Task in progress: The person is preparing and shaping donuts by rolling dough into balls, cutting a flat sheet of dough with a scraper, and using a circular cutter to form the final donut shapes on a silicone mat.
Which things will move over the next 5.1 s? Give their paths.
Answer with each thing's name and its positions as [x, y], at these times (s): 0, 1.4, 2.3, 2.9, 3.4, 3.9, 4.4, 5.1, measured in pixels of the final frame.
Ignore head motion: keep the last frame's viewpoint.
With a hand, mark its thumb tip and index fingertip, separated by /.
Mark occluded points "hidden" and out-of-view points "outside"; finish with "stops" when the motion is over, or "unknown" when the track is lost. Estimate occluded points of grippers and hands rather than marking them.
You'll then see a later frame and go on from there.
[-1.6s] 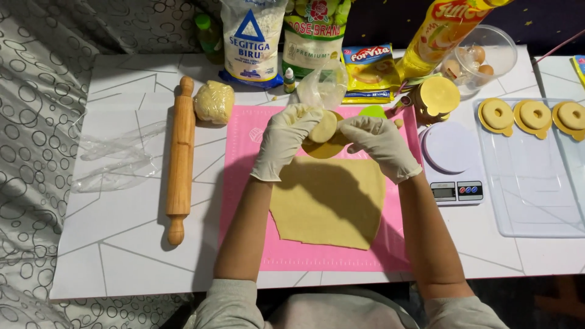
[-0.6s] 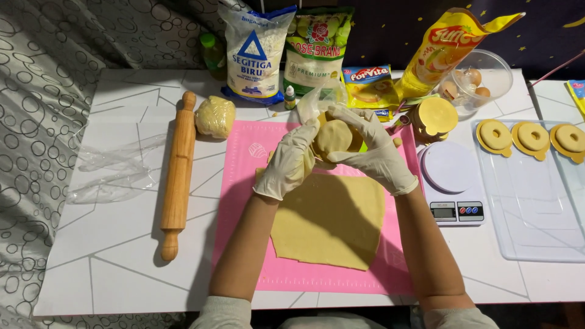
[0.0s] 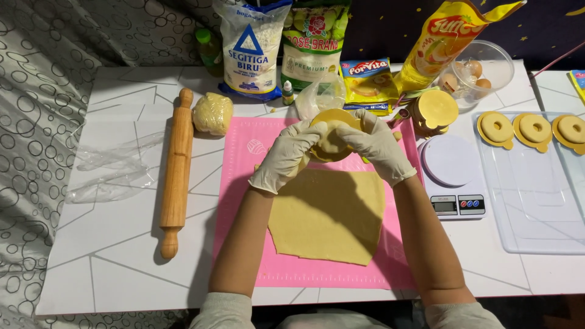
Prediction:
small round dough piece: [333, 137] [330, 132] [332, 136] [321, 130] [309, 131] [292, 129] [297, 128] [287, 129]
round gold cardboard base: [334, 134] [331, 133] [333, 135] [323, 130] [311, 132] [293, 125] [297, 125] [287, 126]
left hand: [315, 141]/[318, 121] [301, 119]/[303, 117] [308, 120]/[311, 124] [296, 105]/[305, 109] [287, 110]/[303, 111] [271, 100]/[297, 99] [273, 99]/[295, 102] [268, 103]/[286, 112]
right hand: [336, 130]/[339, 114] [351, 118]/[348, 124] [332, 130]/[341, 117] [345, 117]/[345, 122] [328, 122]/[332, 137] [296, 162]/[298, 120] [288, 170]/[291, 126] [289, 170]/[295, 121]

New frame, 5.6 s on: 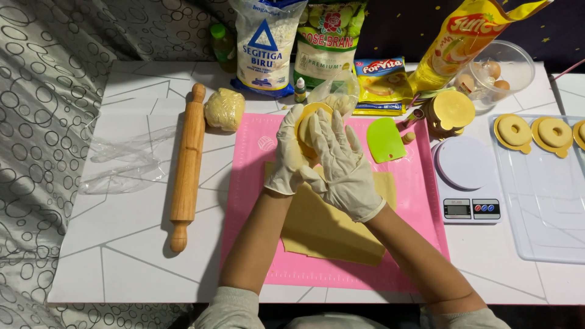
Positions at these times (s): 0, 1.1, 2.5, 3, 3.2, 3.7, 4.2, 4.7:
small round dough piece: [315, 129] [302, 123] [317, 130] [300, 123] [299, 123] [324, 150] [338, 166] [330, 144]
round gold cardboard base: [314, 126] [307, 122] [321, 128] [304, 121] [302, 121] [330, 147] [343, 164] [327, 147]
left hand: [300, 103]/[314, 110] [291, 94]/[305, 108] [307, 97]/[323, 98] [282, 89]/[302, 97] [288, 88]/[307, 97] [337, 117]/[346, 123] [354, 131]/[364, 138] [331, 109]/[345, 114]
right hand: [300, 172]/[312, 123] [308, 171]/[308, 122] [327, 146]/[346, 100] [312, 158]/[305, 124] [315, 159]/[305, 124] [336, 146]/[346, 108] [334, 155]/[335, 140] [327, 153]/[330, 114]

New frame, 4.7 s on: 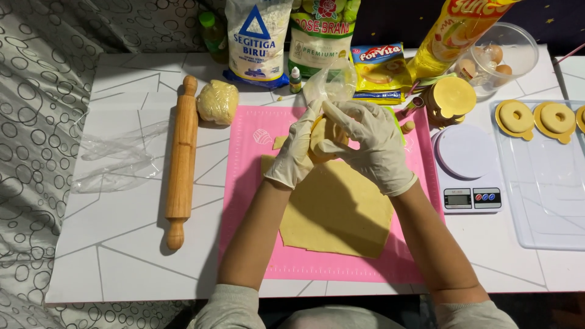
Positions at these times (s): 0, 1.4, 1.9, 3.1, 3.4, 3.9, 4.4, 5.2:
small round dough piece: [326, 135] [367, 112] [350, 121] [343, 130] [343, 131] [341, 129] [338, 122] [335, 121]
round gold cardboard base: [323, 139] [321, 139] [335, 145] stops
left hand: [326, 99]/[341, 104] [318, 122]/[315, 118] [346, 120]/[340, 107] [348, 127]/[345, 119] [346, 127]/[344, 119] [346, 121]/[341, 112] [350, 114]/[338, 107] [347, 119]/[335, 105]
right hand: [324, 145]/[325, 104] [369, 96]/[373, 92] [353, 109]/[351, 104] [362, 120]/[358, 123] [356, 121]/[355, 122] [379, 111]/[353, 120] [340, 116]/[344, 109] [347, 116]/[348, 116]

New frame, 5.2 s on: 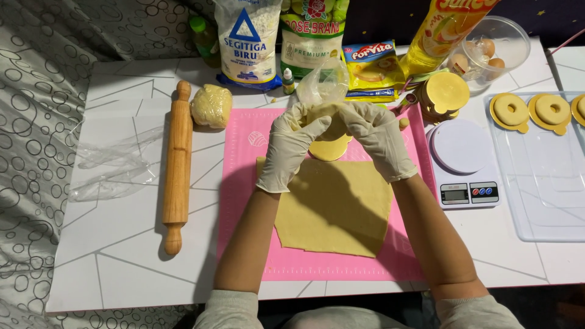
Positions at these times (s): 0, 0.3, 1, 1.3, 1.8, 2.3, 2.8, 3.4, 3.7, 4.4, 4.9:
small round dough piece: [327, 122] [330, 124] [331, 127] [328, 124] [332, 129] [329, 124] [329, 127] [333, 129] [333, 127] [335, 138] [334, 131]
left hand: [339, 119]/[327, 106] [342, 123]/[332, 109] [334, 118]/[329, 111] [331, 113]/[324, 106] [344, 126]/[332, 113] [340, 121]/[331, 108] [336, 115]/[324, 108] [337, 118]/[327, 112] [338, 120]/[326, 113] [347, 136]/[340, 123] [342, 122]/[331, 119]
right hand: [340, 116]/[340, 116] [351, 116]/[351, 117] [326, 117]/[332, 104] [321, 113]/[327, 100] [330, 119]/[336, 103] [381, 113]/[378, 121] [362, 127]/[366, 129] [351, 117]/[354, 110] [339, 120]/[338, 111] [332, 123]/[340, 111] [342, 116]/[342, 118]

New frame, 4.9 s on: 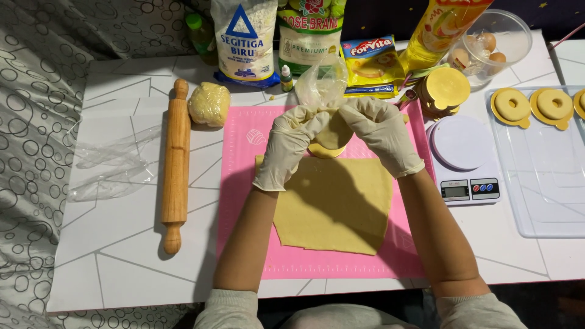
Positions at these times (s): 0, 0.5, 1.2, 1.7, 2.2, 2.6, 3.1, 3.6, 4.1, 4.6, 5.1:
small round dough piece: [333, 128] [330, 130] [328, 120] [329, 122] [330, 121] [332, 115] [331, 110] [331, 107] [334, 117] [338, 116] [334, 125]
left hand: [341, 118]/[329, 115] [348, 125]/[338, 113] [332, 108]/[325, 107] [335, 114]/[326, 109] [331, 113]/[323, 112] [316, 109]/[320, 102] [323, 108]/[316, 95] [325, 102]/[317, 91] [326, 111]/[318, 99] [331, 120]/[321, 110] [335, 121]/[326, 104]
right hand: [340, 112]/[341, 114] [336, 115]/[339, 112] [338, 112]/[340, 108] [335, 108]/[334, 106] [338, 109]/[338, 109] [352, 111]/[360, 110] [343, 116]/[340, 104] [338, 116]/[334, 95] [336, 110]/[338, 98] [325, 121]/[332, 104] [340, 118]/[342, 108]

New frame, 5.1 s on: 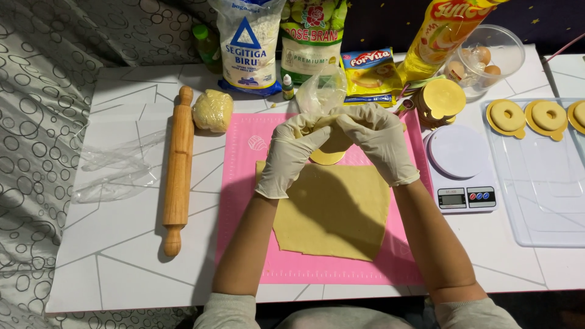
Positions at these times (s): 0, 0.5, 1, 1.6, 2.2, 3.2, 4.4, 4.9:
left hand: [335, 129]/[327, 112] [336, 122]/[329, 114] [330, 119]/[326, 118] [335, 122]/[327, 117] [340, 118]/[329, 117] [332, 118]/[324, 116] [336, 124]/[330, 120] [336, 125]/[330, 115]
right hand: [340, 126]/[343, 117] [347, 121]/[348, 113] [349, 123]/[350, 117] [346, 123]/[347, 113] [352, 111]/[351, 116] [341, 103]/[334, 104] [336, 117]/[334, 113] [342, 108]/[339, 111]

